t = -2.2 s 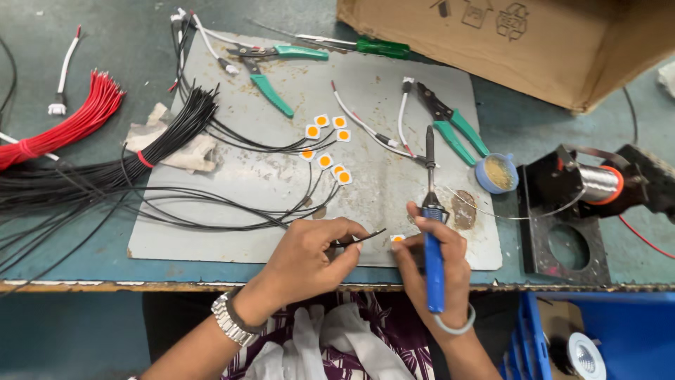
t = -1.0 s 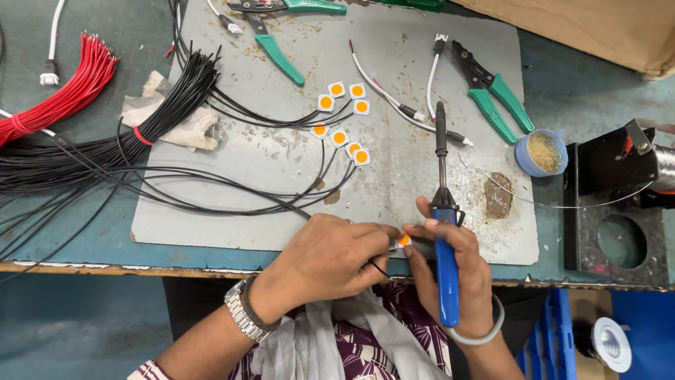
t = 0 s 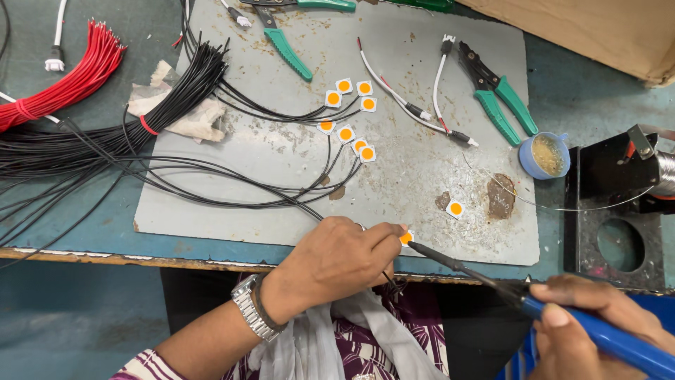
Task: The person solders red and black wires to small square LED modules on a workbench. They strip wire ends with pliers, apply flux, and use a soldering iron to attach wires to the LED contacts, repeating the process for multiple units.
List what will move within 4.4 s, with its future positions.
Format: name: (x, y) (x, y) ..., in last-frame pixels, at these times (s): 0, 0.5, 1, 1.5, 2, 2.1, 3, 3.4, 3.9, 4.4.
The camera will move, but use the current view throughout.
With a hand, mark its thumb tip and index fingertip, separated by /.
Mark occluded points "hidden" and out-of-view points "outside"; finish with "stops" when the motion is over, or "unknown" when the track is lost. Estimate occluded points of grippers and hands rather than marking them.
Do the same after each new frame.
blue soldering iron: (527, 303) (519, 297) (522, 296) (547, 289) (523, 291) (523, 292) (527, 291) (558, 282) (530, 289) (552, 282)
left hand: (388, 254)/(391, 236) (381, 255)/(389, 239) (387, 257)/(390, 237) (387, 259)/(384, 242) (389, 264)/(391, 239) (389, 260)/(390, 239) (388, 262)/(391, 237) (386, 260)/(389, 239) (389, 268)/(392, 238) (389, 266)/(386, 244)
right hand: (556, 303)/(552, 292) (532, 296)/(532, 280) (529, 293)/(534, 276) (573, 301)/(563, 292) (528, 284)/(532, 269) (529, 287)/(531, 271) (534, 285)/(536, 266) (590, 286)/(578, 282) (540, 284)/(536, 269) (581, 288)/(576, 279)

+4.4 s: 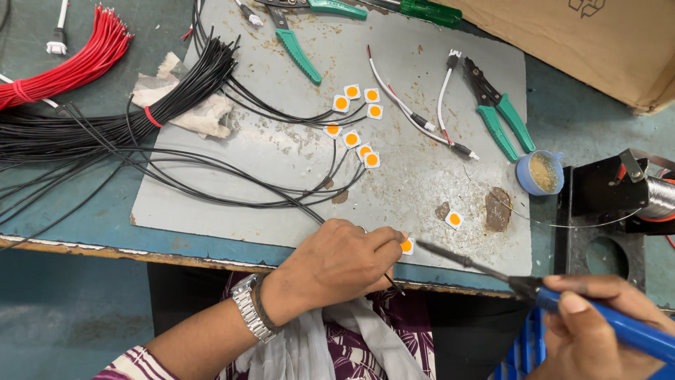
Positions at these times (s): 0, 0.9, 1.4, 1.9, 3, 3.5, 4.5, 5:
blue soldering iron: (544, 296) (478, 214) (453, 225) (534, 258) (540, 302) (532, 298) (574, 314) (457, 333)
square LED module: (406, 246) (383, 165) stops
square LED module: (455, 220) (433, 228) (410, 242) (409, 242) (409, 242) (410, 242) (407, 242) (404, 242)
left hand: (387, 272)/(384, 250) (375, 221)/(380, 205) (388, 263)/(382, 251) (387, 258)/(387, 242) (390, 262)/(383, 250) stops
right hand: (572, 303)/(567, 293) (444, 243)/(465, 221) (413, 250)/(439, 232) (554, 307)/(552, 258) (566, 305)/(572, 309) (552, 290)/(543, 294) (594, 351)/(590, 340) (432, 351)/(446, 344)

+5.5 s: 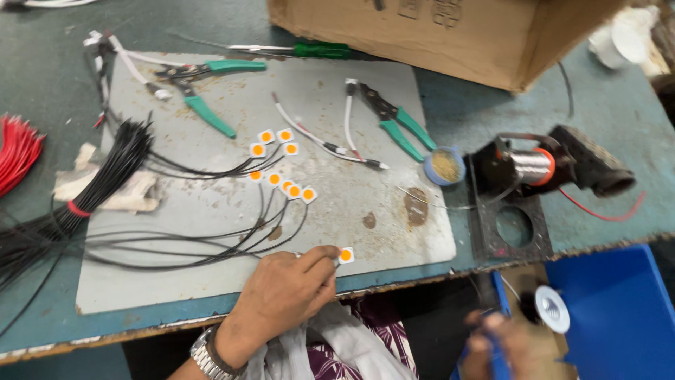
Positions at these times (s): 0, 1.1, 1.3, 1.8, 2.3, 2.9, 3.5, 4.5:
square LED module: (345, 255) (332, 222) (332, 222) (329, 214) hidden hidden hidden hidden
single black wire: (221, 245) (248, 259) (248, 259) hidden hidden hidden hidden hidden
bunch of LED modules with black wires: (275, 168) (275, 168) (275, 179) (283, 195) (284, 182) (307, 155) (185, 13) (224, 126)
large bundle of red wires: (16, 153) (16, 153) (16, 153) (16, 153) (16, 153) (16, 153) (16, 153) outside
left hand: (330, 279)/(324, 273) (222, 191)/(211, 158) (229, 230)/(205, 197) (220, 237)/(217, 228) (244, 227)/(232, 220) (263, 207)/(254, 194) (305, 290)/(303, 275) (62, 161)/(16, 154)

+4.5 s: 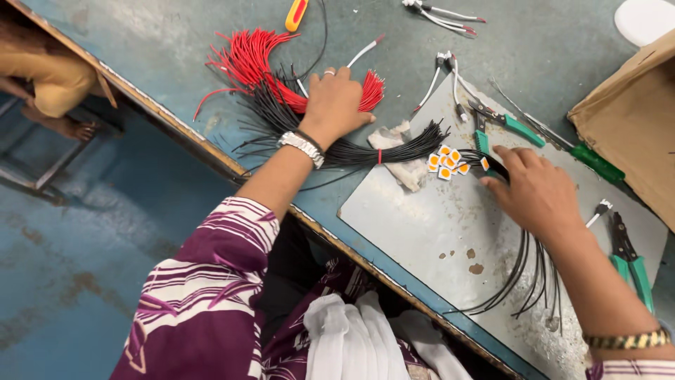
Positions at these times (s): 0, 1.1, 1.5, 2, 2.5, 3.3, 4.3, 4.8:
large bundle of red wires: (295, 97) (13, 70) (311, 269) (353, 280) (373, 289) (369, 286) (344, 273) (343, 272)
left hand: (373, 115)/(357, 94) (42, 35)/(37, 39) (284, 247)/(319, 251) (356, 304)/(367, 288) (365, 312)/(381, 302) (368, 311)/(381, 303) (367, 290)/(367, 286) (368, 288)/(370, 280)
right hand: (486, 181)/(497, 152) (424, 267)/(416, 230) (378, 307)/(370, 274) (378, 308)/(372, 284) (401, 315)/(386, 293) (383, 301)/(378, 287) (398, 287)/(383, 282) (398, 288)/(387, 282)

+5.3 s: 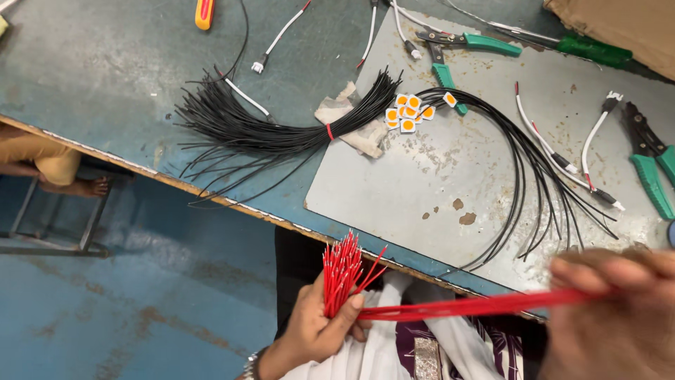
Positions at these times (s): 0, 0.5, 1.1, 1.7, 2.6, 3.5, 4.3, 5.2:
large bundle of red wires: (341, 280) (146, 161) (402, 31) stops
small bunch of red wires: (496, 305) (581, 362) (488, 296) (403, 224) (391, 246) (402, 244) (399, 255) (398, 250)
left hand: (355, 297)/(358, 282) (210, 213)/(182, 146) (517, 122)/(501, 83) (388, 255)/(396, 230) (391, 258)/(399, 246) (392, 254)/(410, 253) (388, 257)/(407, 255) (393, 270)/(404, 270)
right hand: (646, 273)/(628, 263) outside (514, 282)/(495, 272) (400, 233)/(428, 177) (404, 235)/(406, 206) (410, 249)/(398, 238) (410, 251)/(397, 244) (427, 215)/(411, 225)

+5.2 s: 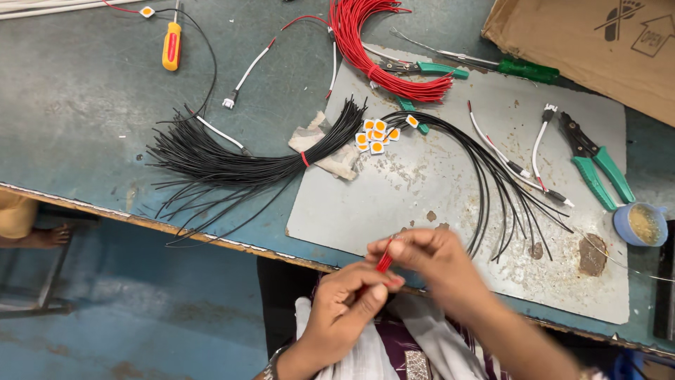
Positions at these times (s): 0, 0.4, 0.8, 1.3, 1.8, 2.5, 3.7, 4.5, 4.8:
small bunch of red wires: (382, 266) (358, 262) (356, 254) (275, 228) (322, 246) (353, 252) (350, 257) (351, 263) (357, 269)
green-handled wire stripper: (411, 80) (412, 75) (441, 2) (377, 221) (376, 249) (407, 292) (405, 298) (415, 285) (418, 285)
left hand: (379, 287)/(389, 286) (364, 289)/(373, 288) (360, 281)/(368, 282) (284, 250)/(294, 247) (337, 267)/(344, 254) (374, 277)/(373, 268) (369, 281)/(370, 280) (366, 293)/(367, 288) (354, 271)/(357, 252)
right hand: (404, 229)/(391, 241) (426, 70)/(414, 53) (466, 4)/outside (392, 198)/(390, 194) (369, 285)/(352, 222) (436, 350)/(392, 271) (422, 356)/(384, 280) (432, 343)/(393, 267) (433, 335)/(400, 269)

